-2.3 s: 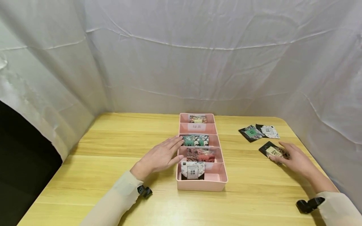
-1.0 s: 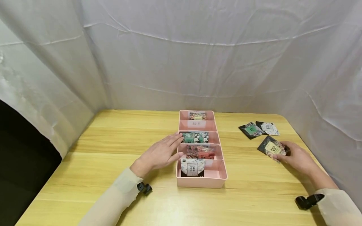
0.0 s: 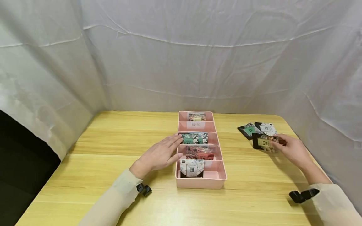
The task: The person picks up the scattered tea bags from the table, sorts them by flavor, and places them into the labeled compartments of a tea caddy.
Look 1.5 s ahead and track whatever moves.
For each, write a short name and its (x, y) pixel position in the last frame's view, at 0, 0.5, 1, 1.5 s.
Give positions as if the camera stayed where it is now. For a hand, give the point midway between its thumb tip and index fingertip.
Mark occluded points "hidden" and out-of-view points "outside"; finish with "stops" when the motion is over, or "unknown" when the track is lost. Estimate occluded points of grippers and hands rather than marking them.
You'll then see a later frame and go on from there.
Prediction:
yellow tea bag: (265, 143) (255, 135) (243, 129) (233, 120)
right hand: (272, 141) (264, 136) (251, 128) (242, 116)

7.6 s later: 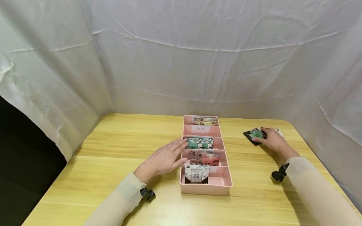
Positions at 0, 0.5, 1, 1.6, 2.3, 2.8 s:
green tea bag: hidden (255, 135) (255, 135) (255, 134) (251, 132) (244, 126)

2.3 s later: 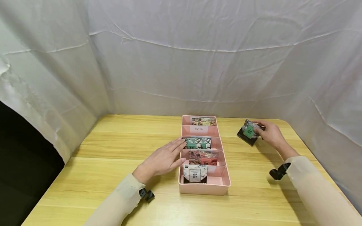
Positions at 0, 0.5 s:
green tea bag: (249, 132) (242, 125)
right hand: (254, 125) (248, 119)

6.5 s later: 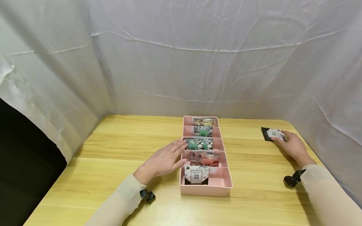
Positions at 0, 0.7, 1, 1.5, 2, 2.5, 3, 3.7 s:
white tea bag: (274, 134) (273, 134) (272, 134) (270, 133) (268, 132) (263, 128) (257, 126) (245, 126)
right hand: (279, 133) (279, 135) (278, 133) (275, 133) (275, 130) (270, 125) (265, 122) (252, 121)

